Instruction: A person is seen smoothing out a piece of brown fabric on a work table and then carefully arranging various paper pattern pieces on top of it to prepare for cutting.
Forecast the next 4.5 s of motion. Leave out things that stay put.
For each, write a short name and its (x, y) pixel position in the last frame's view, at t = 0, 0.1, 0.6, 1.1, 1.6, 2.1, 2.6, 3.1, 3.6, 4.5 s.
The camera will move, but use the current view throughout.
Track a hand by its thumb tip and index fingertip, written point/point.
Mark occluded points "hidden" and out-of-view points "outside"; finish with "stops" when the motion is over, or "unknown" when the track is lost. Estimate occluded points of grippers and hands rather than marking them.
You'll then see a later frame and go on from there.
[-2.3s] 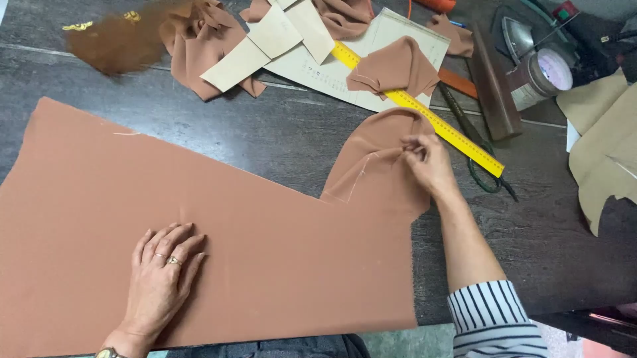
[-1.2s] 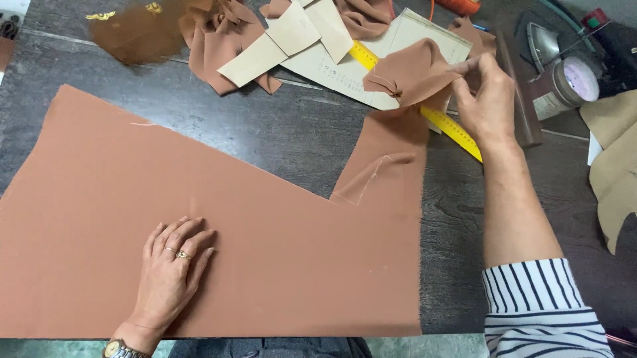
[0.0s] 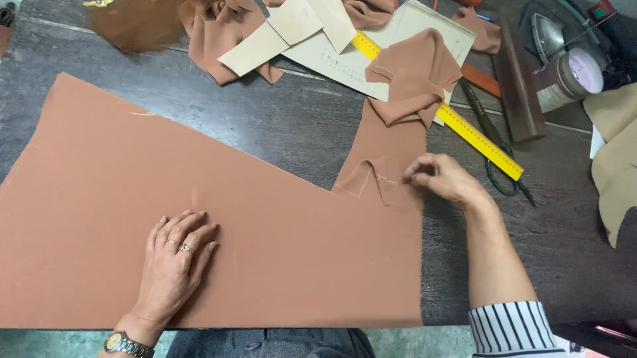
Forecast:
left hand: (212, 243)/(213, 226) (213, 243)/(213, 225) (213, 245)/(213, 227) (218, 244)/(218, 227) (217, 245)/(218, 229) (217, 247)/(218, 230) (220, 247)/(220, 229) (226, 245)/(226, 226) (102, 215)/(77, 180) (38, 221)/(18, 177)
right hand: (412, 180)/(404, 179) (416, 171)/(408, 168) (398, 166)/(414, 179) (410, 144)/(412, 148) (405, 134)/(408, 135) (415, 132)/(413, 131) (405, 146)/(403, 124) (417, 182)/(412, 169) (386, 229)/(400, 202) (411, 249)/(426, 221)

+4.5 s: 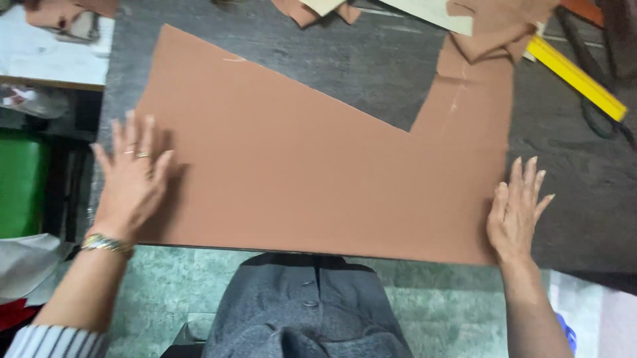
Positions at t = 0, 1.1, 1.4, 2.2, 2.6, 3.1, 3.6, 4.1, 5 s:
left hand: (170, 157)/(151, 119) (123, 190)/(112, 170) (113, 212)/(124, 188) (136, 197)/(138, 183) (135, 196)/(138, 183) (141, 194)/(145, 178) (230, 177)/(212, 144) (273, 168)/(253, 134) (415, 253)/(420, 243)
right hand: (505, 186)/(519, 161) (488, 135)/(481, 122) (482, 137)/(465, 118) (480, 130)/(467, 114) (476, 123)/(467, 113) (450, 124)/(438, 115) (495, 156)/(508, 130) (473, 171)/(488, 142) (526, 243)/(523, 234)

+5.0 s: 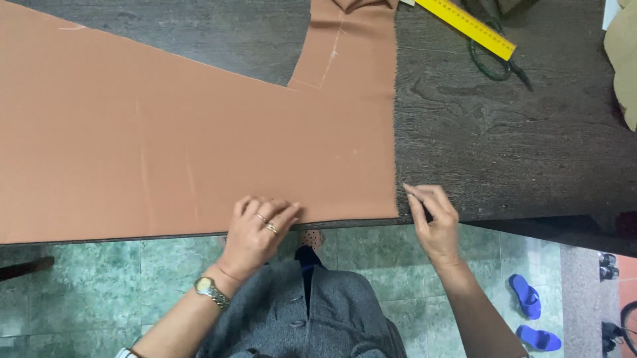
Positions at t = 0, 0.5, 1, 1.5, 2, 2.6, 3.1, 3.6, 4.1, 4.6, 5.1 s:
left hand: (295, 223)/(299, 210) (324, 230)/(326, 219) (329, 229)/(332, 221) (329, 230)/(328, 225) (330, 231)/(328, 229) (328, 229)/(326, 232) (329, 229)/(326, 232) (307, 233)/(310, 227) (283, 232)/(286, 231) stops
right hand: (410, 197)/(405, 187) (399, 226)/(398, 213) (395, 227)/(392, 219) (395, 226)/(392, 220) (395, 225)/(392, 223) (397, 226)/(392, 225) (396, 226)/(391, 226) (379, 233)/(381, 220) (331, 233)/(324, 231) stops

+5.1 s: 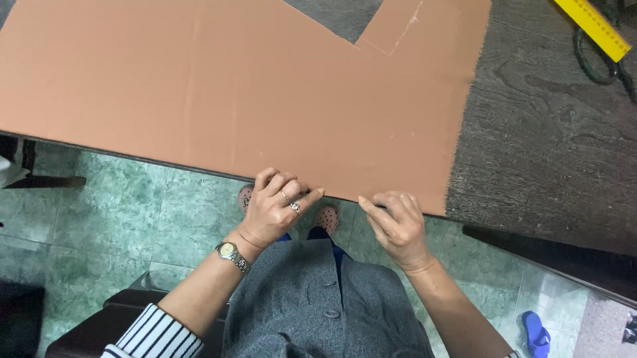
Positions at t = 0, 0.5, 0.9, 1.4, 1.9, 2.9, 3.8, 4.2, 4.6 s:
large brown fabric piece: (243, 71) (239, 68) (238, 66) (237, 67) (230, 62) (229, 58) (217, 54) (215, 54) (204, 49)
left hand: (315, 191)/(320, 193) (281, 187)/(287, 185) (275, 185)/(281, 187) (273, 186)/(280, 187) (243, 183)/(246, 175) (226, 177)/(230, 178) (167, 165)/(177, 166) (168, 167)/(174, 168) (158, 165)/(164, 162)
right hand: (368, 206)/(361, 201) (330, 200)/(325, 194) (330, 199)/(324, 194) (332, 200)/(325, 195) (300, 198)/(298, 187) (290, 191)/(281, 184) (238, 182)/(229, 175) (242, 183)/(228, 174) (222, 181)/(215, 169)

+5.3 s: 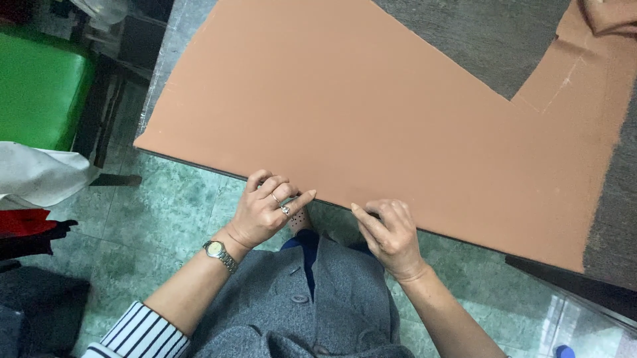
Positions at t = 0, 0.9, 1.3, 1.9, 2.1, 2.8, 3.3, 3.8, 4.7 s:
large brown fabric piece: (402, 104) (402, 102) (400, 100) (401, 100) (399, 98) (396, 98) (394, 98) (390, 96) (385, 96)
left hand: (301, 193)/(310, 194) (280, 189)/(284, 185) (265, 185)/(270, 184) (266, 186)/(269, 187) (264, 185)/(270, 183) (230, 175)/(236, 176) (232, 177)/(235, 179) (200, 166)/(199, 167) (192, 165)/(199, 167)
right hand: (359, 214)/(355, 210) (328, 210)/(325, 201) (320, 203)/(314, 198) (323, 204)/(316, 199) (313, 203)/(310, 196) (283, 193)/(276, 190) (281, 192)/(275, 189) (248, 185)/(242, 180) (243, 185)/(240, 178)

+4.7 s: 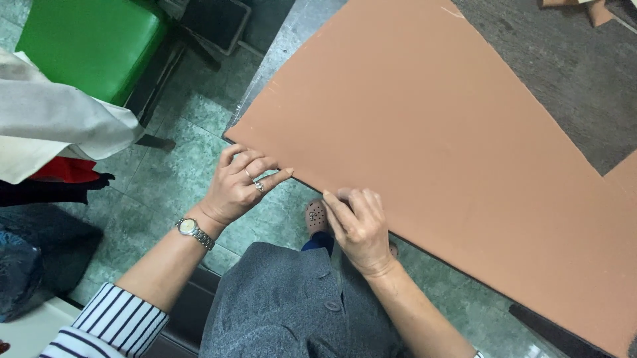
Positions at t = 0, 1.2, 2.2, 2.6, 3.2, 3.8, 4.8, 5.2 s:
large brown fabric piece: (490, 146) (489, 144) (487, 152) (480, 159) (458, 165) stops
left hand: (285, 171)/(288, 173) (245, 149)/(250, 148) (222, 140)/(227, 145) (222, 147)/(227, 145) (304, 141)/(298, 89) (317, 140)/(311, 88) (228, 123)/(206, 91) (234, 154)/(249, 164)
right hand: (326, 201)/(326, 194) (299, 185)/(297, 176) (282, 176)/(281, 175) (288, 187)/(284, 173) outside (625, 298)/outside outside (519, 29)/(513, 2)

